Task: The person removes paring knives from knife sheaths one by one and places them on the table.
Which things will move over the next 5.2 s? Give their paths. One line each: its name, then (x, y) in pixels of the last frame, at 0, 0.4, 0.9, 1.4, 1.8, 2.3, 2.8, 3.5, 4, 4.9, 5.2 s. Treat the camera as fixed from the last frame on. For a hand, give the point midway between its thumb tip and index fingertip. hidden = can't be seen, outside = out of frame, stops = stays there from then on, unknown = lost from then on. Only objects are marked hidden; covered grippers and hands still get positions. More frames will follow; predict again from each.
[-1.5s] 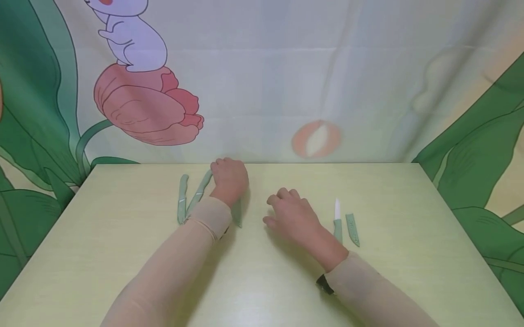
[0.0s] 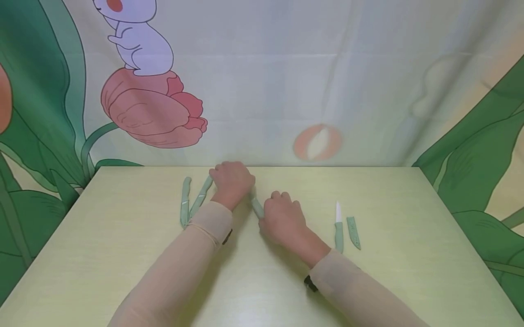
paring knife with green handle: (253, 195) (258, 190) (262, 184) (265, 187) (268, 193) (271, 197) (273, 201) (274, 203) (274, 203) (271, 208) (271, 208)
green knife sheath: (259, 209) (267, 202) (276, 198) (284, 198) (288, 200) (291, 200) (293, 201) (295, 203) (295, 203) (290, 207) (289, 208)
left hand: (240, 178) (243, 172) (242, 169) (243, 172) (244, 181) (247, 189) (249, 194) (247, 193) (252, 189) (259, 205) (258, 207)
right hand: (262, 214) (270, 207) (276, 203) (283, 201) (287, 201) (291, 200) (292, 199) (292, 202) (292, 201) (288, 205) (287, 206)

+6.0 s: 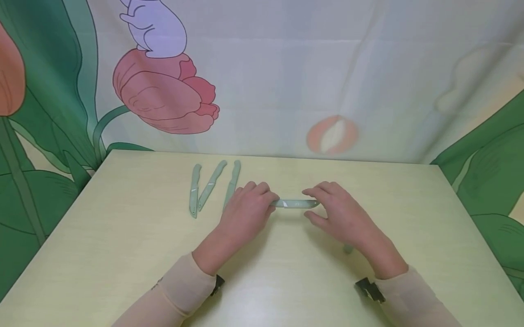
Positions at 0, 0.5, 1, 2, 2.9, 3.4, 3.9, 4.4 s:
paring knife with green handle: (281, 203) (287, 212) stops
green knife sheath: (300, 203) (305, 213) stops
left hand: (267, 201) (273, 208) stops
right hand: (295, 199) (288, 206) (288, 211) stops

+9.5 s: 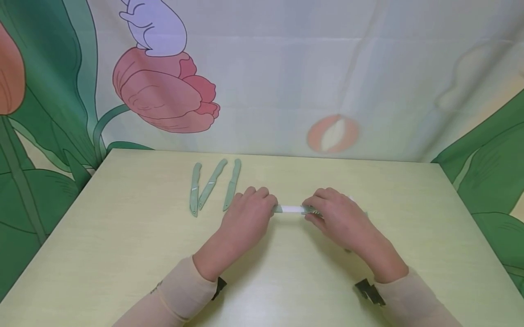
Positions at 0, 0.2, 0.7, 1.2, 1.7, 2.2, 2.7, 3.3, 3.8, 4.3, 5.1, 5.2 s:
paring knife with green handle: (279, 209) (279, 209) (277, 209) (275, 208) (274, 206) (277, 208) (291, 209) (319, 210) (332, 202) hidden hidden hidden
green knife sheath: (313, 211) (313, 210) (315, 211) (317, 209) (320, 206) (328, 205) (336, 202) (348, 205) (343, 213) hidden hidden hidden
left hand: (265, 206) (264, 205) (262, 205) (260, 205) (259, 203) (261, 204) (275, 203) (299, 202) (308, 209) stops
right hand: (296, 209) (296, 208) (297, 208) (299, 206) (304, 203) (310, 200) (315, 192) (326, 195) (323, 204) (326, 207) (324, 204) (323, 202)

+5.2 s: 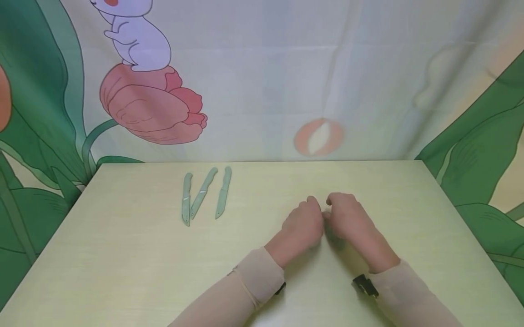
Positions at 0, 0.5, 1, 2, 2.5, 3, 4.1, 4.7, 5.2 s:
paring knife with green handle: (225, 189) (225, 189) (225, 189) (225, 189) (225, 189) (226, 187) (233, 190) (242, 185) (250, 181)
green knife sheath: (221, 205) (221, 205) (221, 205) (221, 205) (221, 205) (223, 202) (239, 203) (251, 197) (263, 191)
left hand: (302, 211) (288, 203) (269, 193) (229, 170) (225, 168) (227, 166) (227, 171) (231, 170) (233, 167)
right hand: (313, 203) (307, 198) (293, 197) (258, 197) (245, 199) (245, 199) (244, 209) (257, 204) (269, 198)

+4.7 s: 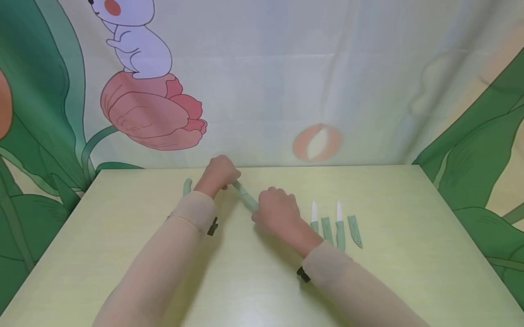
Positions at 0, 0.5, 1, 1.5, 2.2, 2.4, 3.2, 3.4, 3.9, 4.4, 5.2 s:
paring knife with green handle: (242, 191) (250, 187) (258, 184) (264, 185) (272, 196) (273, 198) (273, 202) stops
green knife sheath: (251, 203) (263, 197) (273, 191) (283, 190) (292, 194) (293, 196) (291, 202) stops
left hand: (231, 175) (232, 173) (236, 170) (242, 174) (250, 188) (250, 190) (252, 194) (253, 194) (258, 192) (264, 197) (262, 200)
right hand: (257, 210) (269, 203) (277, 196) (285, 194) (293, 195) (294, 196) (292, 202) stops

